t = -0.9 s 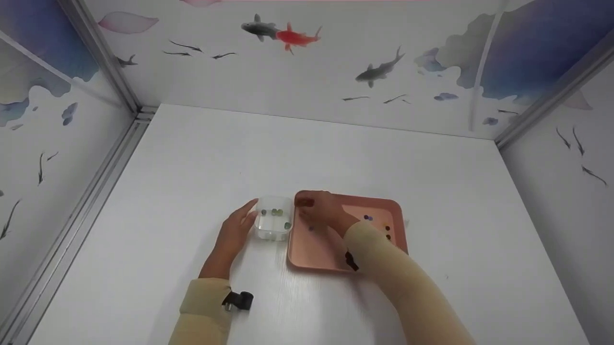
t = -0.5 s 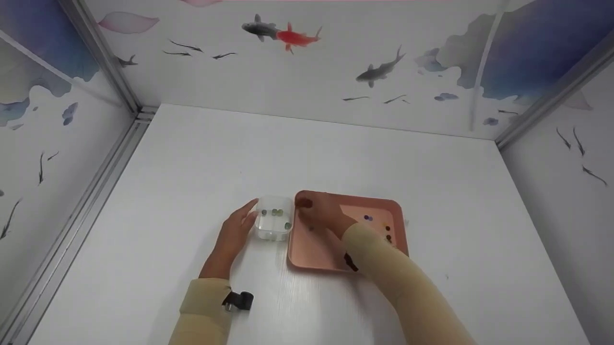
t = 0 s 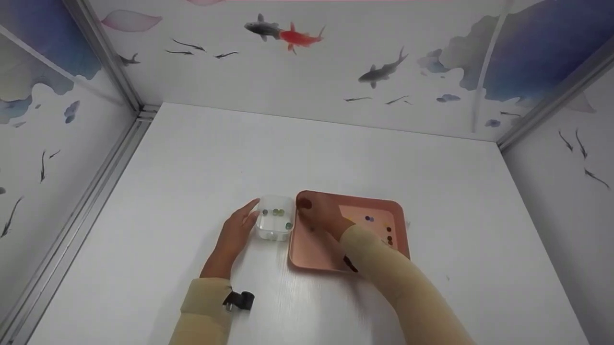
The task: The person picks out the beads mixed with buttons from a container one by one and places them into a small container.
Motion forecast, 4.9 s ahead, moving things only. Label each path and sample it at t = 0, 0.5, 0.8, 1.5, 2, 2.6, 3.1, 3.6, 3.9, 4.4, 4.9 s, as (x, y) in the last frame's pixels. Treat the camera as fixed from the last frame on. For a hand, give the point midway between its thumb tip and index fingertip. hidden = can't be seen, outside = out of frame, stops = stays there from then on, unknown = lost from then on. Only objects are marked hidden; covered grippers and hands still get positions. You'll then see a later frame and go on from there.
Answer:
small glass bead: hidden hidden hidden hidden hidden hidden hidden (297, 194) (294, 195) (288, 198) (281, 200)
right hand: (302, 206) (303, 205) (303, 206) (309, 202) (314, 192) (313, 188) (310, 188) (304, 189) (301, 189) (294, 190) (286, 192)

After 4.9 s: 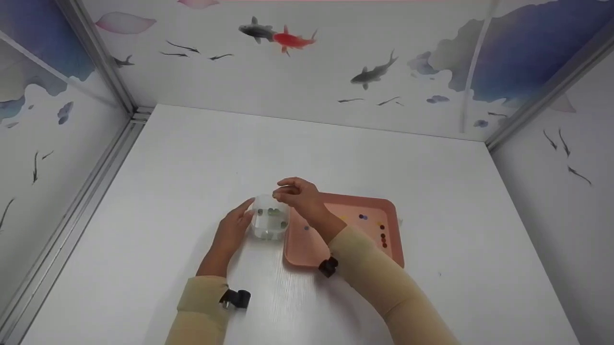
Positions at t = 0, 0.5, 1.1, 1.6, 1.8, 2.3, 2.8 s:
small glass bead: (276, 198) (271, 200) (268, 204) (268, 207) (268, 209) (266, 219) hidden
right hand: (281, 191) (276, 195) (272, 200) (271, 203) (272, 205) (271, 207) (275, 204)

